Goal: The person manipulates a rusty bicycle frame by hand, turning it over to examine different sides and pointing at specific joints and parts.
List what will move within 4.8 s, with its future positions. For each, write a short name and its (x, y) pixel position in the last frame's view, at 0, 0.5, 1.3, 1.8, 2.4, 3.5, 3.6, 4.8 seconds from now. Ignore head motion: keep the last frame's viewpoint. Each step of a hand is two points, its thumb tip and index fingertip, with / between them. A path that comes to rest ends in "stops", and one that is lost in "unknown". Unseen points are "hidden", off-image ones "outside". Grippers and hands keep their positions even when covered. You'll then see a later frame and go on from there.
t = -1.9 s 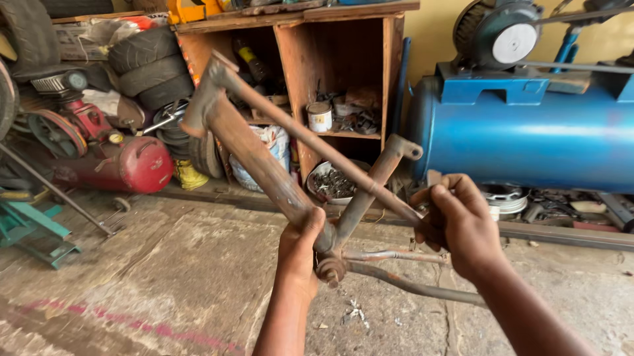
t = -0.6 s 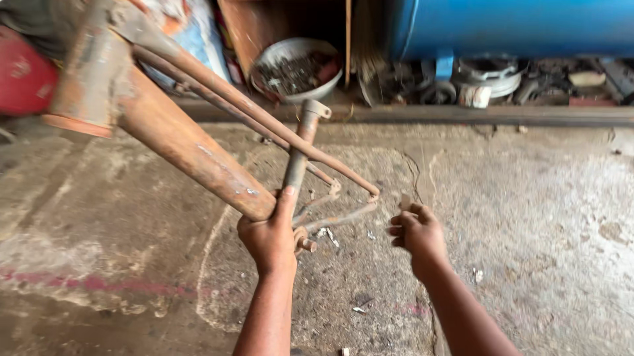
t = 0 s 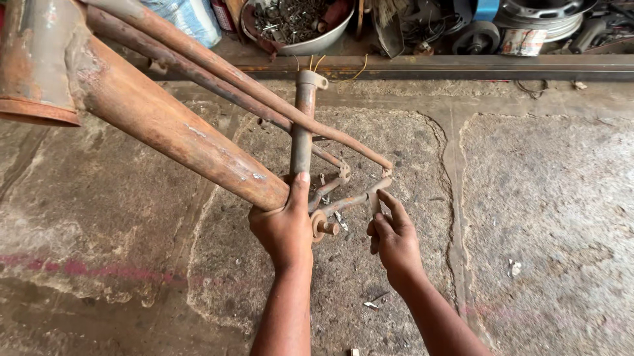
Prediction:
rusty bicycle frame: (243, 176) (251, 199) (255, 216) (263, 223) (267, 219) (260, 209) (265, 206) (270, 210)
small piece of sandpaper: (374, 202) (368, 210) (347, 228) (326, 244) (399, 230) (387, 226) (381, 225) (374, 214)
left hand: (303, 175)/(298, 181) (303, 193)/(302, 194) (308, 214)/(306, 215) (316, 222)/(313, 221) (319, 224)/(314, 232) (304, 206)/(303, 212) (309, 206)/(304, 211) (311, 209)/(300, 210)
right hand: (378, 216)/(380, 194) (368, 226)/(373, 201) (351, 240)/(345, 218) (332, 253)/(323, 241) (404, 243)/(401, 237) (392, 240)/(394, 218) (387, 241)/(387, 217) (383, 233)/(373, 204)

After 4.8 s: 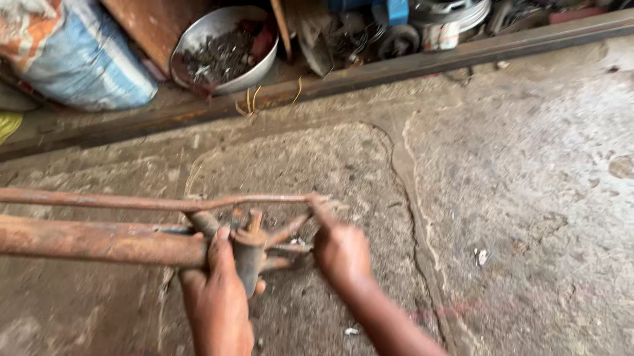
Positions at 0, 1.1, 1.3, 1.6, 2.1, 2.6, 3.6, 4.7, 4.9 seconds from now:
rusty bicycle frame: (168, 248) (184, 238) (192, 231) (186, 235) (193, 229) (184, 236) (190, 242) (191, 230) (192, 234)
small piece of sandpaper: (315, 208) (335, 217) (322, 216) (333, 211) (310, 216) (323, 208) (345, 203) (317, 213) (330, 203)
left hand: (221, 232)/(216, 232) (238, 233)/(237, 226) (240, 231)/(239, 232) (234, 229)/(231, 234) (242, 229)/(240, 237) (236, 227)/(238, 236) (233, 222)/(234, 232) (236, 221)/(227, 229) (237, 220)/(234, 233)
right hand: (330, 226)/(311, 196) (341, 217)/(326, 209) (341, 225)/(323, 214) (343, 220)/(328, 204) (326, 231)/(307, 207) (330, 227)/(312, 202) (339, 216)/(345, 196) (318, 231)/(315, 204) (334, 213)/(330, 192)

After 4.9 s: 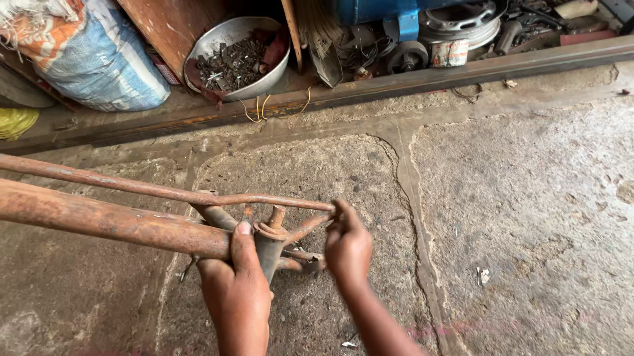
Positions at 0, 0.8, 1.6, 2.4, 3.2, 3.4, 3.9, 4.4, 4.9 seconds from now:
rusty bicycle frame: (196, 238) (192, 242) (179, 250) (192, 235) (206, 224) (214, 218) (220, 215) (215, 226) (220, 227)
small piece of sandpaper: (335, 213) (332, 215) (331, 264) (298, 259) (331, 265) (319, 261) (315, 265) (327, 265) (339, 266)
left hand: (242, 226)/(238, 239) (240, 228)/(230, 236) (220, 237)/(229, 241) (235, 224)/(219, 218) (255, 228)/(244, 222) (263, 228)/(246, 220) (269, 227)/(254, 219) (265, 246)/(259, 231) (273, 254)/(266, 232)
right hand: (338, 224)/(335, 202) (330, 234)/(333, 209) (333, 278)/(336, 255) (306, 277)/(302, 254) (331, 275)/(332, 255) (321, 278)/(321, 255) (317, 280)/(312, 258) (330, 271)/(323, 265) (314, 268)/(302, 262)

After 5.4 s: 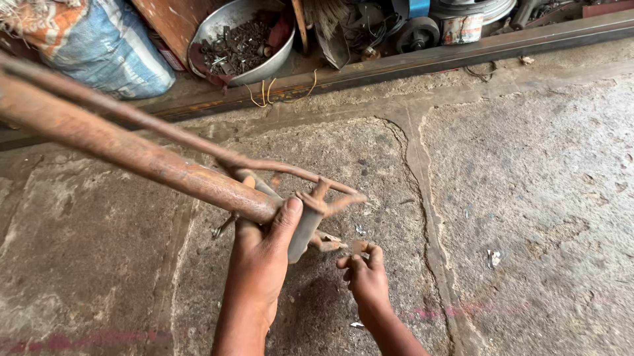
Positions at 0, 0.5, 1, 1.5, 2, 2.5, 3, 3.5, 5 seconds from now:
rusty bicycle frame: (236, 196) (230, 210) (237, 204) (229, 212) (220, 243) (198, 254) (212, 212) (215, 181) (248, 148)
small piece of sandpaper: (357, 248) (328, 237) (343, 238) (336, 236) (334, 234) (334, 238) (353, 226) (375, 194) (339, 178)
left hand: (291, 205)/(273, 186) (288, 188)/(287, 186) (294, 193)/(292, 197) (285, 190)/(277, 189) (261, 203)/(256, 182) (233, 213)/(249, 217) (271, 199)/(246, 205) (260, 203)/(267, 187) (253, 181)/(262, 173)
right hand: (356, 255)/(354, 245) (330, 251)/(331, 229) (345, 250)/(338, 229) (339, 243)/(333, 222) (333, 242)/(330, 226) (333, 257)/(338, 234) (356, 236)/(348, 233) (375, 201)/(362, 204) (350, 190)/(337, 180)

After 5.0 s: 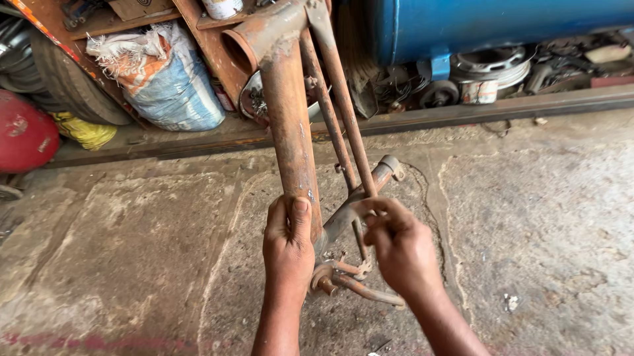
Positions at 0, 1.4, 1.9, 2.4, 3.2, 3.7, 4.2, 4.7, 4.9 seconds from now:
rusty bicycle frame: (299, 178) (334, 166) (330, 164) (350, 168) (348, 169) (316, 169) (313, 166) (314, 166) (328, 162)
small piece of sandpaper: (365, 208) (373, 208) (371, 196) (371, 200) (372, 198) (373, 196) (350, 221) (373, 200) (371, 216)
left hand: (301, 202)/(306, 198) (339, 191)/(335, 190) (333, 183)/(330, 180) (354, 191)/(348, 192) (351, 193)/(342, 197) (323, 190)/(323, 190) (315, 189)/(319, 189) (318, 191)/(325, 194) (338, 184)/(331, 187)
right hand: (373, 218)/(363, 209) (384, 214)/(370, 203) (390, 206)/(381, 188) (379, 202)/(364, 198) (372, 199)/(376, 217) (378, 212)/(376, 190) (357, 232)/(357, 234) (382, 208)/(387, 209) (374, 228)/(371, 223)

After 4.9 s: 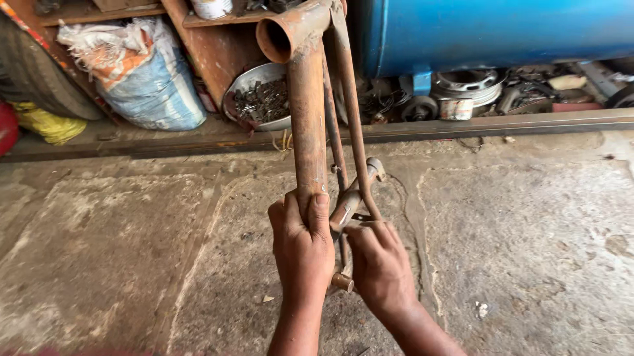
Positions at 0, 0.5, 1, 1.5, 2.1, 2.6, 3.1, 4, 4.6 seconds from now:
rusty bicycle frame: (311, 170) (310, 174) (319, 171) (333, 168) (323, 165) (334, 160) (316, 160) (316, 165) (328, 161)
small piece of sandpaper: (351, 225) (350, 216) (351, 198) (373, 182) (392, 166) (387, 173) (382, 179) (388, 167) (399, 156)
left hand: (320, 193)/(312, 195) (323, 198)/(315, 199) (331, 195)/(319, 196) (344, 194)/(326, 194) (332, 189)/(323, 192) (341, 182)/(332, 184) (323, 182)/(317, 187) (323, 189)/(314, 193) (336, 187)/(325, 195)
right hand: (353, 238)/(351, 233) (358, 218)/(358, 220) (360, 200)/(357, 200) (358, 194)/(358, 197) (409, 176)/(400, 175) (384, 164)/(384, 169) (389, 182)/(381, 182) (396, 171)/(386, 165) (407, 165)/(401, 165)

